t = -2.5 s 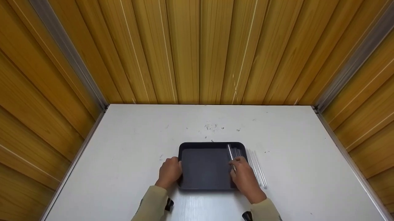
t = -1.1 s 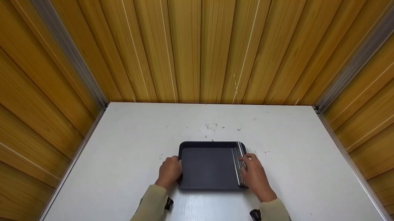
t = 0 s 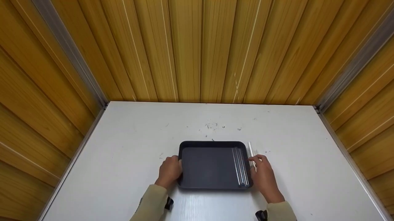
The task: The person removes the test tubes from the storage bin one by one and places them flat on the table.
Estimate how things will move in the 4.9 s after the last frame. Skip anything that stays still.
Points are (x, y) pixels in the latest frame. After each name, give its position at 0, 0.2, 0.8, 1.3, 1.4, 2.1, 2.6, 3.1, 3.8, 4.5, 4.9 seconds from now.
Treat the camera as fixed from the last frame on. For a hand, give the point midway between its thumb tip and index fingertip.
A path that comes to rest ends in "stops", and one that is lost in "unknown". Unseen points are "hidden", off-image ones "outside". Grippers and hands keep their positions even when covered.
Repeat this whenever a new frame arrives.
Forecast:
clear glass test tube: (254, 162) (255, 162) (257, 164) (257, 166) (258, 167) (259, 168) hidden hidden hidden (262, 168) (262, 168)
right hand: (254, 165) (254, 165) (257, 167) (258, 168) (258, 168) (258, 167) (256, 163) (252, 162) (244, 161) (238, 164) (237, 167)

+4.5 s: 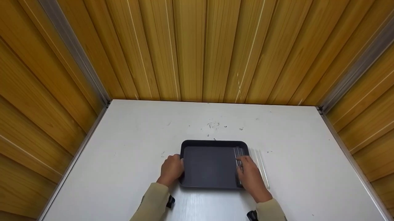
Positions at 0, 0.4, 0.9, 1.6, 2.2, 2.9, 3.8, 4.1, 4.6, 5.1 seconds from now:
clear glass test tube: (238, 166) (238, 166) (237, 166) (234, 167) (233, 166) (235, 163) (242, 161) (244, 161) (248, 161) (252, 161)
right hand: (240, 164) (238, 167) (238, 168) (234, 171) (234, 170) (236, 167) (243, 165) (245, 165) (249, 165) (253, 165)

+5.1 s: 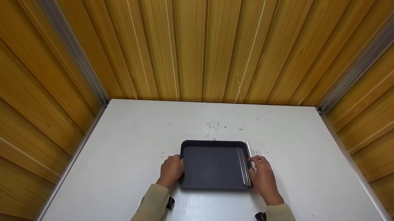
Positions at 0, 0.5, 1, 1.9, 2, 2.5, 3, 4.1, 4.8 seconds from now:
clear glass test tube: (252, 161) (258, 163) (262, 165) (268, 166) (268, 166) (268, 167) stops
right hand: (253, 166) (260, 166) (263, 168) (270, 168) (271, 168) (271, 169) (267, 167) (250, 162) (238, 165)

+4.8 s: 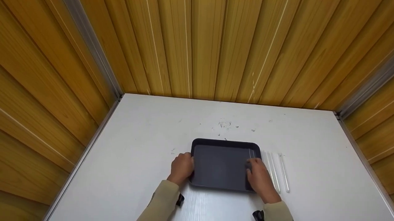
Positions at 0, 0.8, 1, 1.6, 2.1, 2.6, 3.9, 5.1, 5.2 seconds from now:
clear glass test tube: (253, 168) (246, 168) (246, 167) (250, 165) (260, 165) (269, 169) (282, 172) hidden hidden
right hand: (250, 167) (246, 169) (246, 168) (251, 165) (261, 167) (271, 170) (281, 172) (272, 166) (271, 166)

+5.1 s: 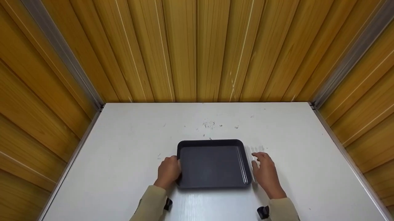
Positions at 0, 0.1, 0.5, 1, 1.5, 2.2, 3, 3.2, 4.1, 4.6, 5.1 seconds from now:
clear glass test tube: (243, 165) (243, 165) (243, 165) (243, 165) (243, 165) (237, 165) (238, 162) (241, 161) (259, 162) (266, 162) (272, 162)
right hand: (256, 160) (254, 160) (245, 159) (236, 161) (235, 164) (235, 167) (237, 164) (241, 163) (259, 165) (267, 165) (273, 163)

